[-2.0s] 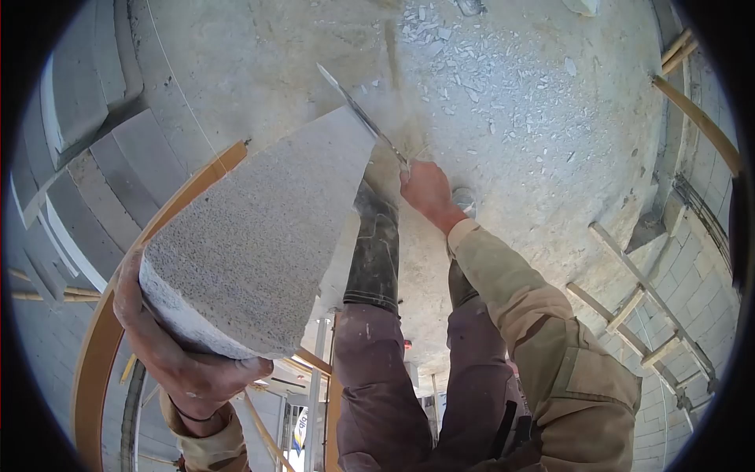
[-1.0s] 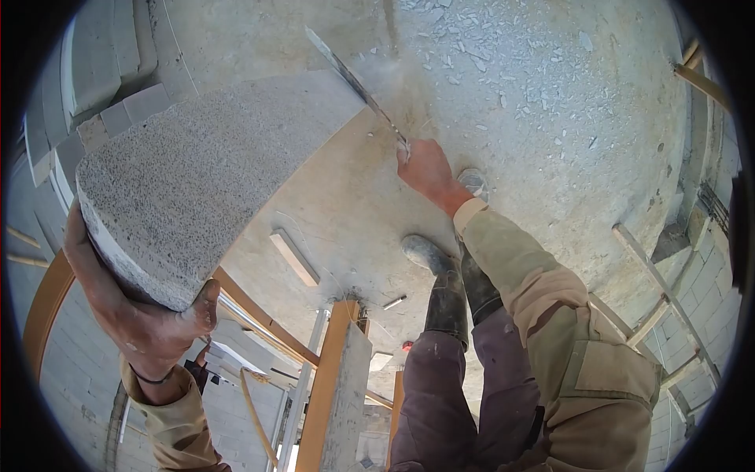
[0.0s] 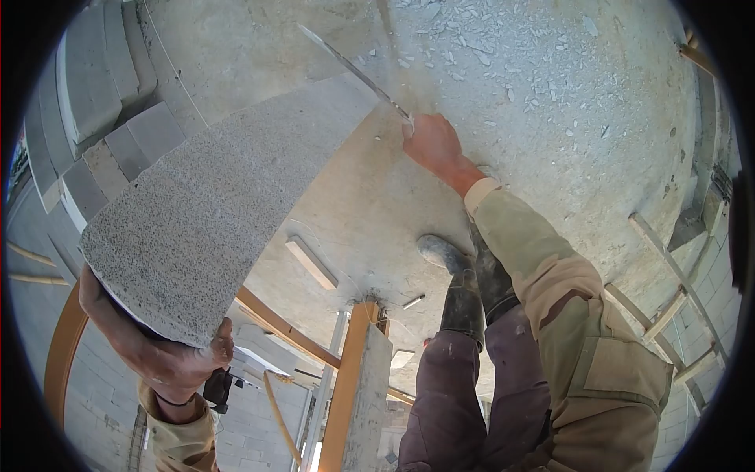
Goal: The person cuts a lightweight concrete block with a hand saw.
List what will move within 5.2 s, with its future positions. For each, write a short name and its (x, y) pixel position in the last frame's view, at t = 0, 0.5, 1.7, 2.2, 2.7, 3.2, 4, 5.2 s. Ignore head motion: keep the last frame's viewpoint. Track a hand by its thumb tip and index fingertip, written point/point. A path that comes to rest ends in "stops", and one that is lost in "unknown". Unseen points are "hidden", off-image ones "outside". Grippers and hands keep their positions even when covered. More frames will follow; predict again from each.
grey lightweight concrete block: (224, 201) (231, 194) (235, 197) (238, 193) (231, 200) (235, 201) (232, 205) (174, 264)
long machete-like steel blade: (357, 74) (370, 82) (356, 74) (371, 85) (356, 81) (360, 68) (361, 74) (173, 85)
left hand: (228, 332)/(100, 249) (228, 328)/(107, 250) (224, 328)/(108, 261) (217, 333)/(100, 271) (211, 332)/(110, 271) (224, 354)/(111, 281) (218, 347)/(108, 286) (212, 316)/(95, 264)
right hand: (403, 129)/(413, 134) (409, 131)/(417, 133) (399, 127)/(409, 130) (409, 132)/(420, 134) (399, 125)/(407, 126) (397, 126)/(406, 127) (401, 128)/(409, 131) (379, 383)/(390, 361)

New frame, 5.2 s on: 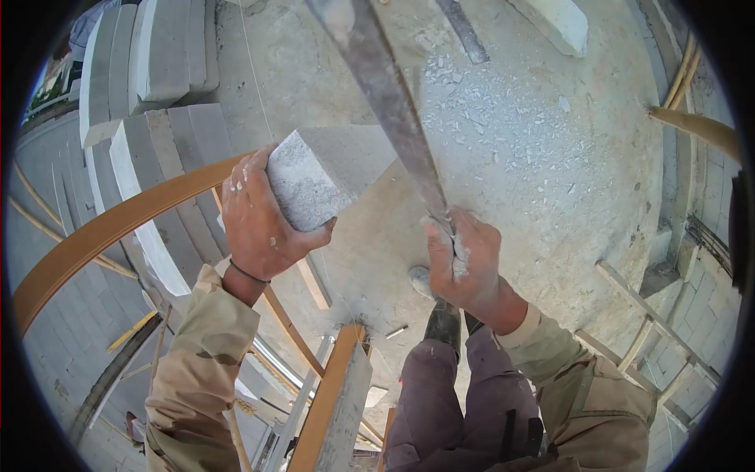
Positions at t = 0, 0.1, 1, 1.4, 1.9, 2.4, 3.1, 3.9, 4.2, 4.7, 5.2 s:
grey lightweight concrete block: (327, 169) (321, 174) (296, 184) (303, 185) (305, 186) (296, 191) (293, 192) (296, 190) (295, 190) (305, 187) (302, 188)
long machete-like steel blade: (389, 100) (349, 143) (333, 140) (328, 129) (347, 87) (332, 141) (337, 107) (346, 156) (335, 154) (325, 105) (348, 144)
right hand: (425, 233)/(430, 222) (412, 234)/(415, 228) (406, 251)/(420, 263) (410, 266)/(426, 270) (398, 275)/(408, 267) (399, 259)/(410, 263) (390, 265)/(406, 268) (412, 252)/(425, 258) (406, 253)/(417, 259) (392, 265)/(405, 263) (405, 233)/(416, 239)

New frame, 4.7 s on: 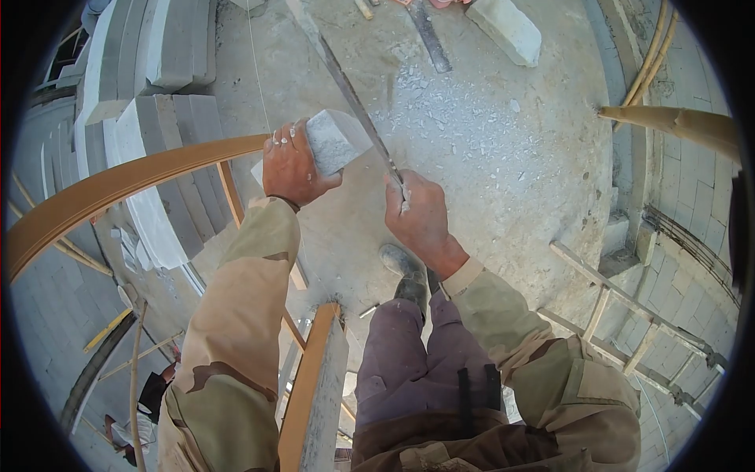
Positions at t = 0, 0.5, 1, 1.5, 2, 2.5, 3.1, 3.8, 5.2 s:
grey lightweight concrete block: (323, 145) (321, 145) (324, 143) (325, 143) (321, 145) (310, 141) (299, 131) (303, 131) (328, 137)
long machete-like steel blade: (348, 92) (351, 121) (349, 112) (359, 97) (374, 141) (343, 106) (361, 115) (389, 89) (351, 86)
right hand: (383, 188)/(390, 192) (387, 180)/(394, 187) (389, 183)/(396, 190) (385, 176)/(392, 184) (402, 185)/(409, 189) (384, 169)/(390, 171) (387, 164)/(391, 171) (381, 144)/(386, 154) (384, 160)/(394, 167)

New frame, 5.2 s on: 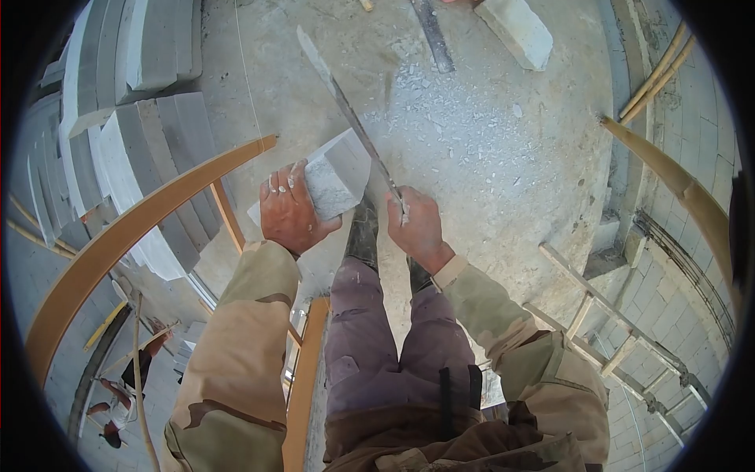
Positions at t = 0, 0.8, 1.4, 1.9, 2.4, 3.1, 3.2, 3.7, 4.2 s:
long machete-like steel blade: (350, 116) (347, 140) (344, 125) (352, 142) (357, 136) (357, 144) (353, 129) (351, 148) (346, 143)

